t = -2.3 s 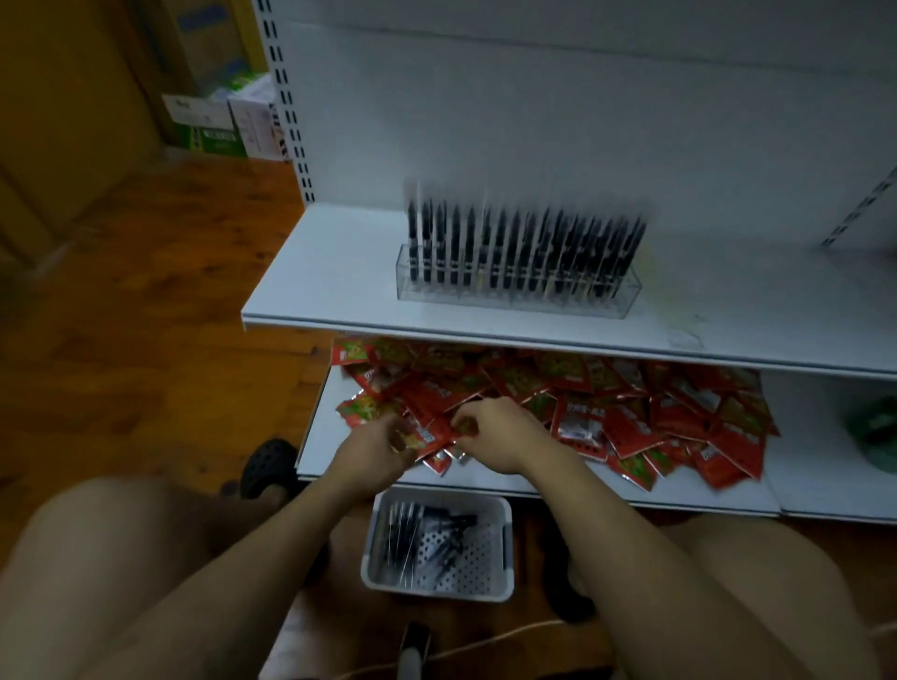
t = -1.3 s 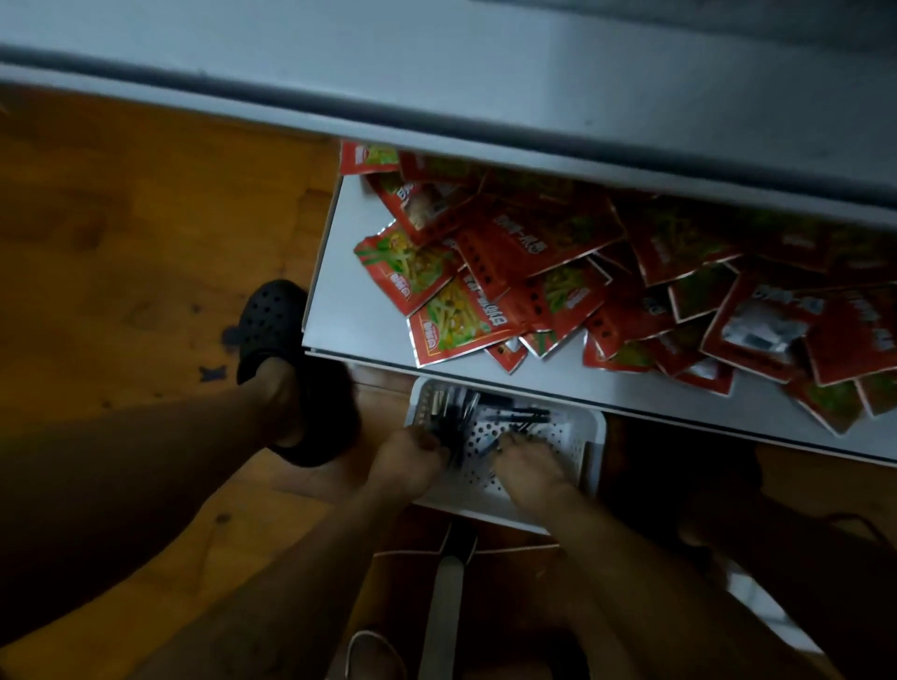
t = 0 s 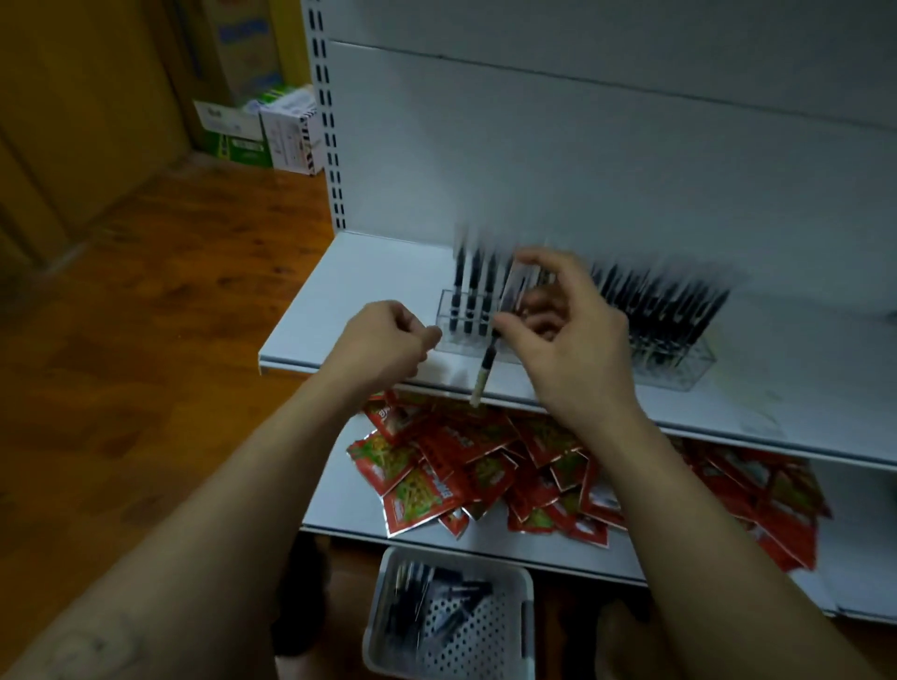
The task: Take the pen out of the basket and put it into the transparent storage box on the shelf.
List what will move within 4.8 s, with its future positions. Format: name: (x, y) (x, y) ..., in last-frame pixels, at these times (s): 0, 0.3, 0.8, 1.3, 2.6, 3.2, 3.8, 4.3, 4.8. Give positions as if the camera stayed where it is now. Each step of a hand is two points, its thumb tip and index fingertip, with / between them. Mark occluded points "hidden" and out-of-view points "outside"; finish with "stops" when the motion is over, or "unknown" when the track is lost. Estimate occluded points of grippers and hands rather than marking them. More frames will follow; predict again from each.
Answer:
black pen with pale tip: (498, 334) (475, 241) (457, 284) stops
black pen with clear cap: hidden hidden hidden hidden hidden hidden (469, 627) (454, 535) (498, 442)
left hand: (437, 324)/(423, 339) (450, 296)/(428, 315) (449, 297)/(421, 322) (449, 368)/(428, 382) (392, 593)/(395, 596) (394, 594)/(395, 598) (391, 599)/(388, 605) (420, 533)/(417, 545) (446, 413)/(443, 424)
right hand: (496, 312)/(514, 251) (476, 219)/(494, 164) (456, 274)/(452, 214) (471, 375)/(461, 353) (466, 650)/(444, 615) (472, 660)/(453, 632) (470, 656)/(456, 613) (445, 539)/(438, 538) (502, 413)/(509, 361)

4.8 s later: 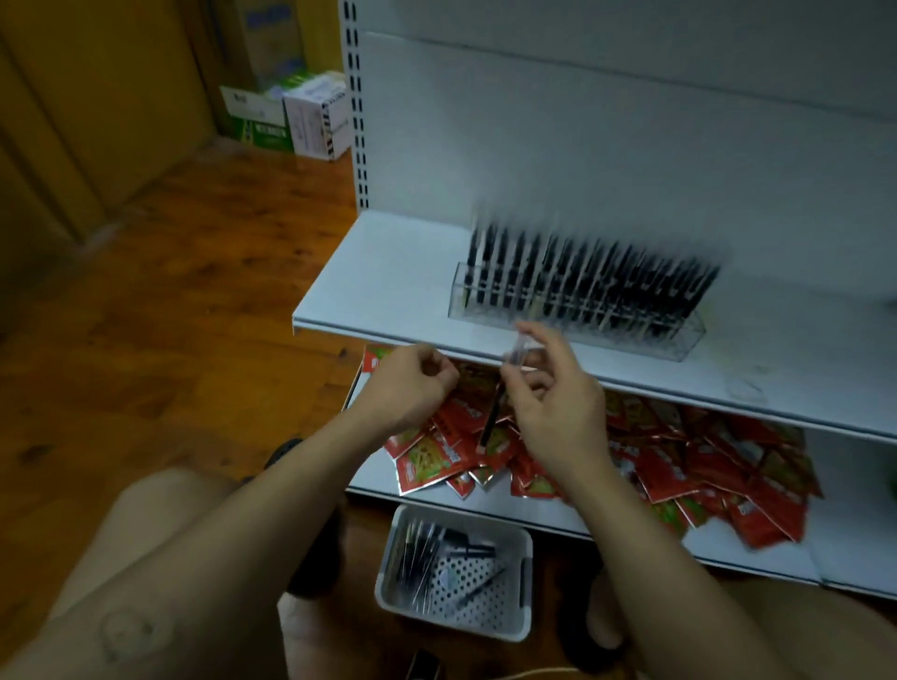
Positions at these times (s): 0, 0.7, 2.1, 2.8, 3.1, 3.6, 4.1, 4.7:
black pen with clear cap: (500, 394) (499, 235) (485, 262) stops
black pen with pale tip: (476, 589) (476, 589) (476, 589) (476, 589) (485, 582) (465, 502) (488, 419) (525, 251)
left hand: (455, 368)/(452, 378) (451, 274)/(439, 281) (428, 533)/(418, 516) (400, 590)/(412, 579) (417, 567)/(416, 560) (432, 494)/(432, 489) (468, 383)/(466, 375) (454, 271)/(441, 297)
right hand: (504, 365)/(511, 320) (503, 208)/(519, 171) (532, 544)/(523, 529) (490, 623)/(471, 605) (490, 614)/(468, 591) (464, 505)/(455, 497) (483, 395)/(486, 346) (542, 211)/(561, 185)

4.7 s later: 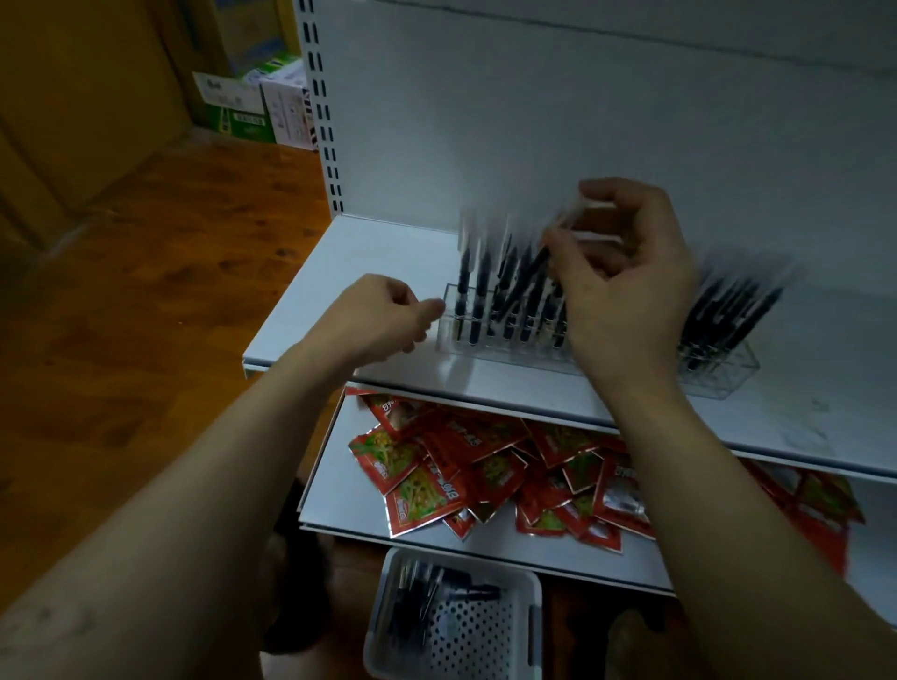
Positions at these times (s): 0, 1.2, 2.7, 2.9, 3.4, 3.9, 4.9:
black pen with pale tip: (533, 269) (499, 286) stops
black pen with clear cap: hidden hidden hidden (421, 616) (454, 551) (551, 282) (523, 282)
left hand: (443, 295)/(427, 326) (459, 475)/(429, 486) (398, 568)/(399, 579) (400, 555)/(397, 561) (413, 505)/(406, 512) (424, 325)/(427, 330) (446, 296)/(431, 296)
right hand: (558, 224)/(587, 189) (494, 486)/(494, 468) (422, 600)/(420, 604) (426, 603)/(423, 591) (439, 571)/(438, 553) (518, 311)/(551, 238) (542, 268)/(542, 206)

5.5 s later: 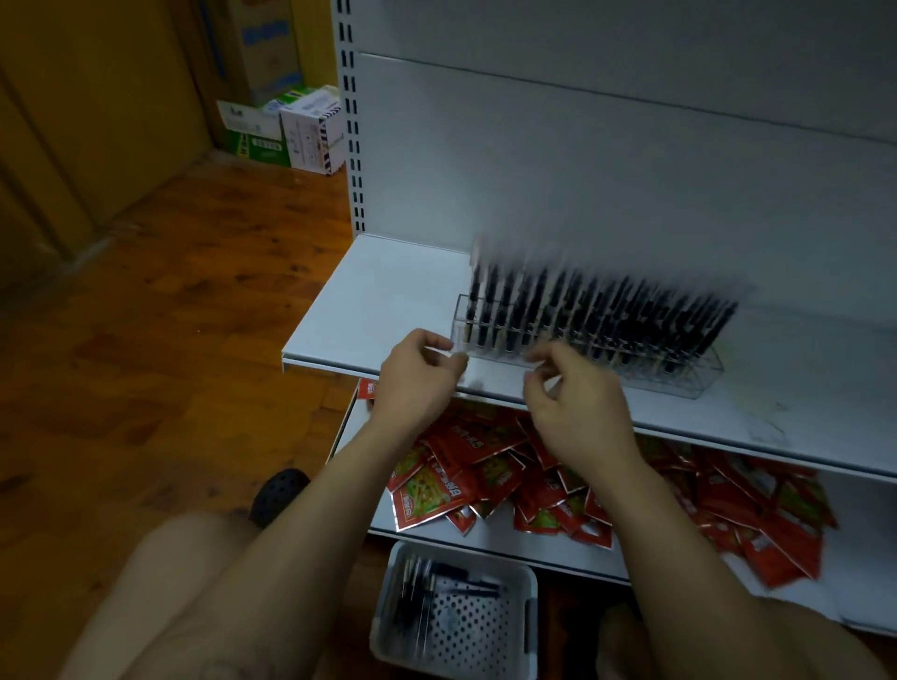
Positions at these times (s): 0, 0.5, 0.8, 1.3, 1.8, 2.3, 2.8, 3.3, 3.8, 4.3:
black pen with clear cap: hidden hidden hidden hidden (431, 602) (498, 500) (572, 329) (547, 293) (531, 300) (531, 300)
left hand: (464, 346)/(454, 343) (408, 592)/(398, 583) (398, 581)/(389, 585) (390, 606)/(384, 613) (417, 554)/(412, 571) (448, 434)/(441, 437) (468, 334)/(453, 356) (457, 302)/(439, 318) (462, 320)/(441, 334) (456, 492)/(441, 488)
right hand: (527, 368)/(521, 353) (508, 585)/(498, 572) (478, 628)/(470, 632) (405, 652)/(402, 668) (444, 591)/(427, 590) (500, 493)/(495, 490) (588, 303)/(605, 274) (562, 259)/(571, 236) (550, 322)/(555, 258) (486, 522)/(486, 516)

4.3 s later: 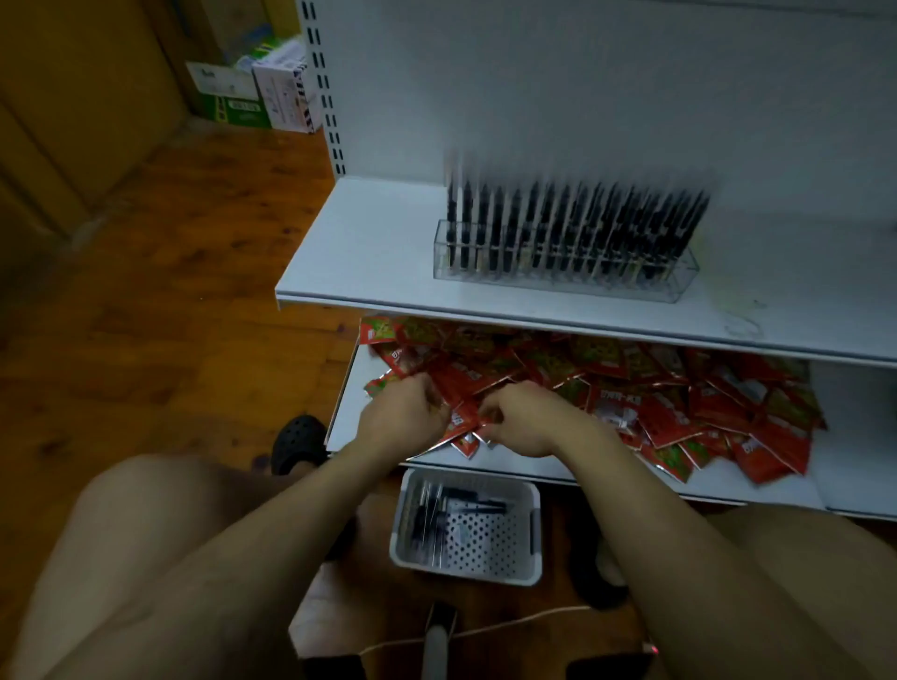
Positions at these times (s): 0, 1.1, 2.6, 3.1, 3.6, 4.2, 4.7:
black pen with clear cap: hidden (440, 534) (582, 180) (549, 191) (530, 222) stops
left hand: (452, 405)/(439, 402) (413, 508)/(414, 523) (451, 231)/(445, 239) (439, 227)/(435, 234) (441, 226)/(431, 239) (446, 416)/(435, 415) (429, 497)/(422, 509)
right hand: (481, 428)/(482, 425) (432, 562)/(429, 536) (585, 139)/(632, 83) (552, 148)/(574, 107) (551, 214)/(550, 146) (485, 414)/(481, 409) (471, 498)/(465, 502)

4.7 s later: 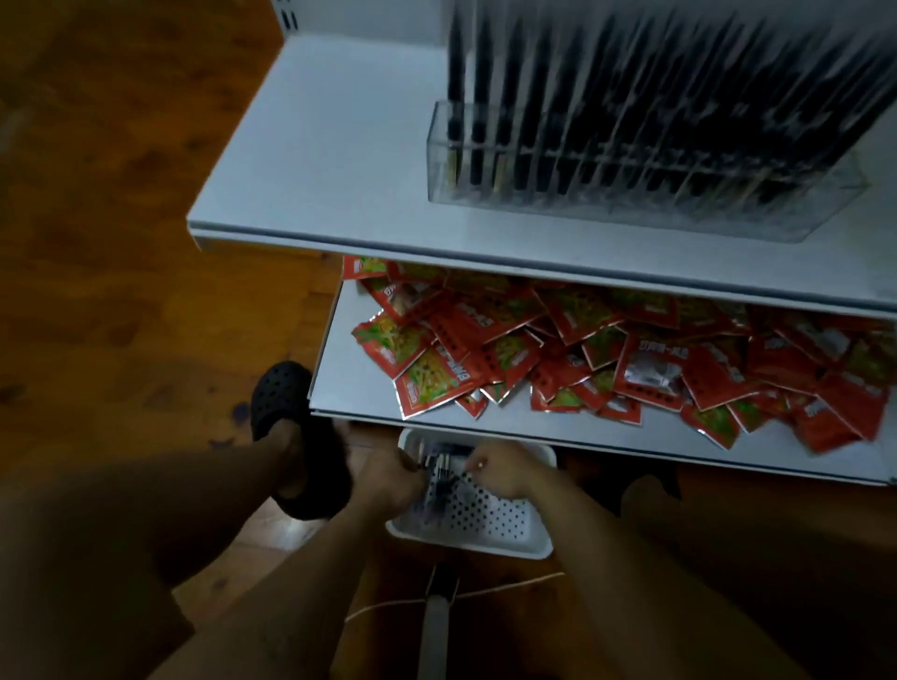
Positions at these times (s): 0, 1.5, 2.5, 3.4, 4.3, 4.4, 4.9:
black pen with clear cap: hidden (505, 350) (637, 77) (633, 86) stops
left hand: (428, 472)/(419, 485) (457, 291)/(445, 305) (440, 96)/(418, 114) (462, 364)/(450, 366) (429, 440)/(427, 451) (437, 440)/(435, 450) (452, 435)/(450, 452)
right hand: (478, 471)/(471, 472) (492, 363)/(503, 270) (676, 36)/outside (513, 390)/(507, 383) (485, 500)/(474, 481) (493, 501)/(480, 474) (477, 478)/(480, 481)

